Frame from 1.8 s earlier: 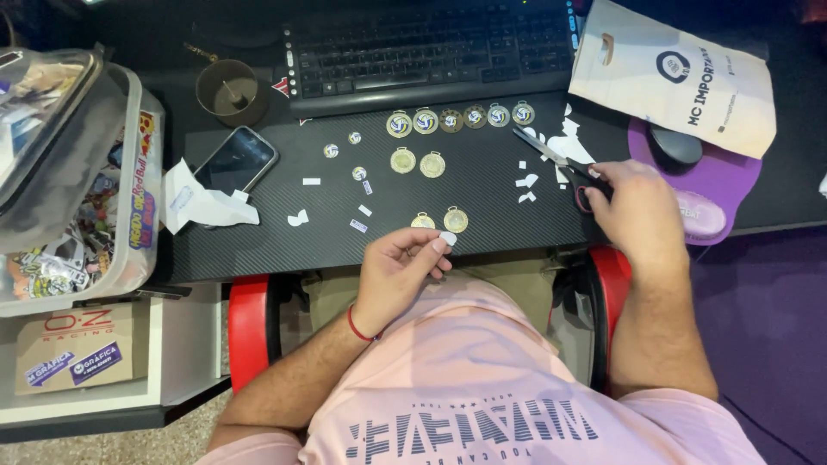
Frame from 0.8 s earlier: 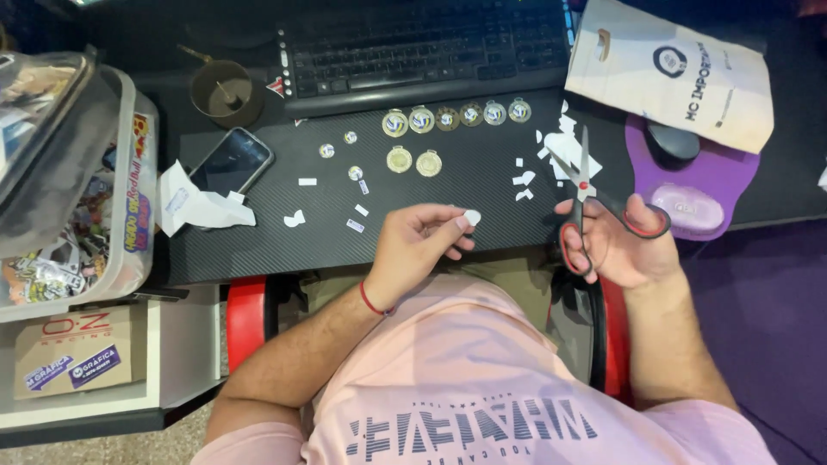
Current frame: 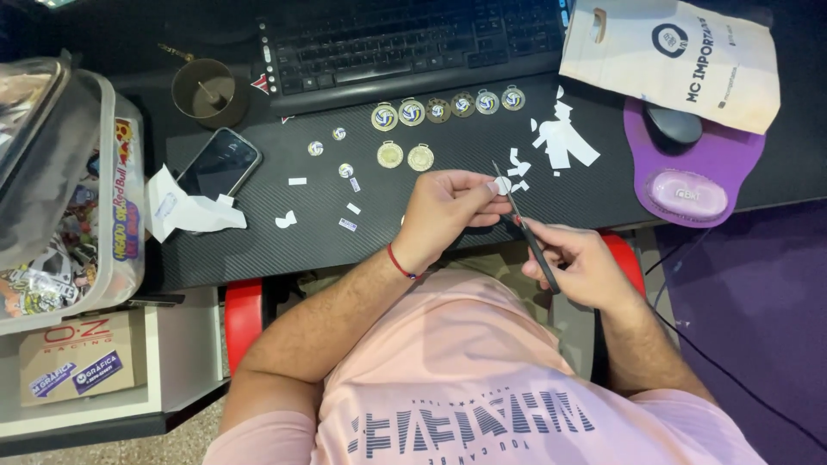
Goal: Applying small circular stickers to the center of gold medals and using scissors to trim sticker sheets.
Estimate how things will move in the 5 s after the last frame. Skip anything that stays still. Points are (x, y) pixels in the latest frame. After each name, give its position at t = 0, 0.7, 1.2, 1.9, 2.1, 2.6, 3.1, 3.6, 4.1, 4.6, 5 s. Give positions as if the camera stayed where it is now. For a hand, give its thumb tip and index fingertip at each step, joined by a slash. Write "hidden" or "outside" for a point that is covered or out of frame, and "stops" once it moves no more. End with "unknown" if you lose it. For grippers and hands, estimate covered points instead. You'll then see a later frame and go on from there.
red and black scissors: (523, 226) (585, 174) (570, 161) (575, 167) stops
round blue and white sticker: (503, 186) (494, 195) (484, 231) (448, 224) (447, 220) (446, 225) (450, 220) (474, 196) (464, 198) (457, 204) (452, 206)
left hand: (496, 188)/(501, 185) (489, 197)/(487, 188) (466, 229)/(479, 223) (436, 223)/(438, 217) (445, 226)/(440, 220) (441, 227)/(445, 231) (435, 226)/(440, 224) (390, 212)/(396, 208) (412, 222)/(399, 206) (417, 229)/(407, 206) (418, 227)/(412, 204)
right hand: (523, 269)/(522, 221) (592, 206)/(602, 171) (578, 179)/(589, 162) (455, 218)/(457, 218) (452, 219)/(456, 218) (452, 228)/(452, 222) (458, 215)/(462, 220) (484, 191)/(483, 200) (474, 197)/(475, 199) (466, 204)/(465, 203) (464, 204)/(460, 206)

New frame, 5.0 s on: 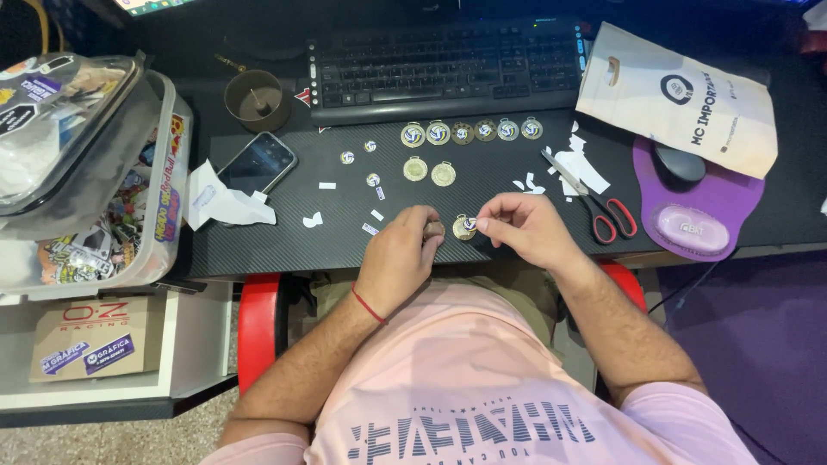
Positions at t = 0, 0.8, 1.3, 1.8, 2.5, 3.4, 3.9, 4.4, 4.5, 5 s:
round blue and white sticker: (470, 223) (472, 228) (480, 219) (473, 230) (463, 234) (457, 232) stops
gold medal: (463, 229) (463, 227) (467, 231) (438, 224) (461, 237) (459, 231) (456, 230) stops
left hand: (436, 241)/(432, 219) (468, 243)/(456, 210) (462, 244)/(470, 223) (426, 231)/(436, 204) (456, 236)/(459, 228) (452, 238)/(449, 221) (449, 234)/(447, 219) stops
right hand: (481, 222)/(478, 224) (484, 225)/(483, 230) (491, 216)/(487, 218) (482, 236)/(481, 227) (472, 238)/(468, 224) (469, 234)/(471, 231) (464, 232)/(471, 221) stops

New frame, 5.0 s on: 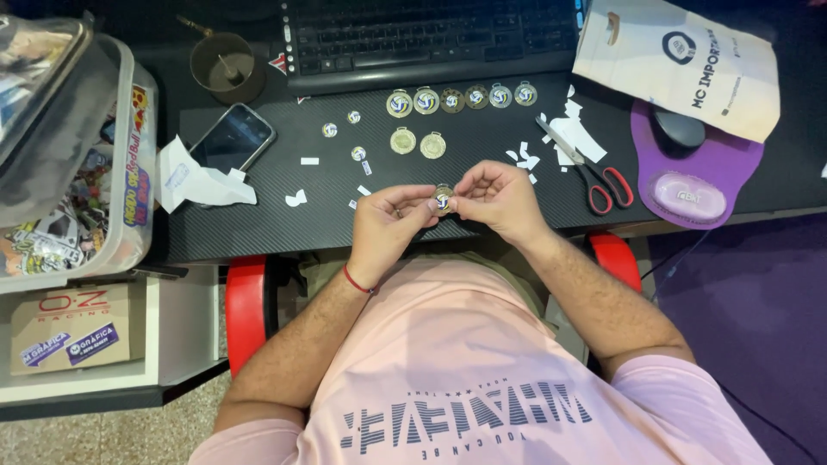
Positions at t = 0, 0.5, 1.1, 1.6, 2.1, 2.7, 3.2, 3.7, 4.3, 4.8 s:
round blue and white sticker: (443, 201) (443, 201) (443, 202) (442, 202) (439, 208) (445, 206) (442, 209) (445, 189) (450, 187) (453, 185)
gold medal: (443, 201) (443, 201) (443, 202) (442, 202) (440, 208) (445, 207) (442, 210) (446, 193) (448, 190) (451, 186)
left hand: (435, 204)/(434, 188) (436, 203)/(435, 189) (435, 203)/(434, 188) (437, 203)/(436, 187) (437, 208)/(437, 192) (434, 204)/(434, 186) (431, 200)/(419, 174) (444, 200)/(442, 185) (450, 207)/(455, 193) (455, 210)/(461, 191)
right hand: (449, 205)/(458, 190) (450, 205)/(458, 192) (450, 204)/(459, 192) (449, 204)/(459, 192) (443, 204)/(458, 191) (447, 208)/(438, 187) (446, 217)/(440, 197) (451, 196)/(454, 181) stops

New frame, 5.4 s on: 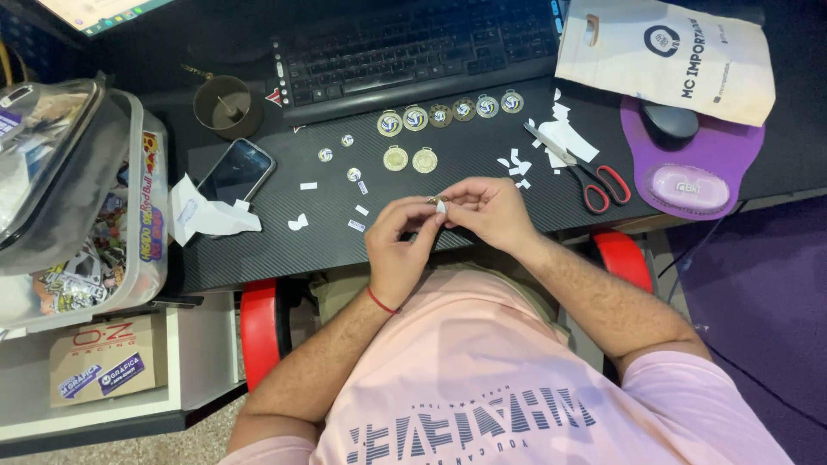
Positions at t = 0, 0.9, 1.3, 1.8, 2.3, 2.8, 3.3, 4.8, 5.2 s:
gold medal: (437, 203) (436, 214) (435, 207) (432, 212) (445, 217) (452, 223) (450, 223) (449, 213) (449, 213)
small rectangular purple sticker: (357, 225) (357, 225) (357, 225) (357, 225) (357, 225) (357, 225) (373, 252) (442, 214) (444, 217)
white half-round backing paper: (441, 207) (425, 211) (413, 210) hidden hidden hidden (316, 206) stops
left hand: (440, 215)/(436, 206) (428, 212)/(423, 191) (407, 206)/(411, 189) (421, 207)/(427, 207) (428, 247)/(438, 236) (325, 211)/(316, 198) (382, 270)/(378, 264) (435, 225)/(442, 219) (434, 237)/(443, 226)
right hand: (444, 209)/(441, 195) (441, 216)/(434, 198) (444, 210)/(435, 193) (440, 215)/(432, 196) (448, 209)/(443, 189) (453, 212)/(445, 194) (453, 206)/(444, 196) (446, 220)/(439, 211) (445, 224)/(437, 216)

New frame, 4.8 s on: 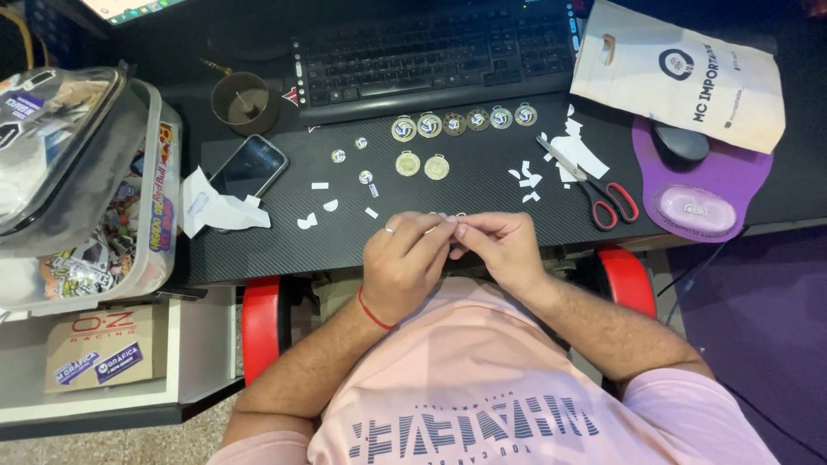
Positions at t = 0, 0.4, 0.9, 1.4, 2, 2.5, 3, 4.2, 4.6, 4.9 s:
small rectangular purple sticker: (452, 221) (455, 225) (452, 226) (449, 228) (457, 241) (456, 246) (443, 249) hidden hidden hidden
left hand: (447, 231)/(455, 226) (446, 244)/(456, 233) (444, 247)/(454, 234) (441, 239)/(451, 232) (448, 248)/(452, 249) (440, 241)/(449, 243) (439, 250)/(443, 242) (441, 251)/(440, 256) (442, 250)/(442, 252) (441, 247)/(443, 246)
right hand: (456, 227)/(450, 217) (455, 231)/(447, 223) (454, 231)/(446, 223) (453, 231)/(446, 225) (457, 235)/(451, 247) (458, 233)/(450, 234) (464, 220)/(463, 220) (653, 135)/(678, 105) (658, 136)/(688, 124) (657, 136)/(682, 115)

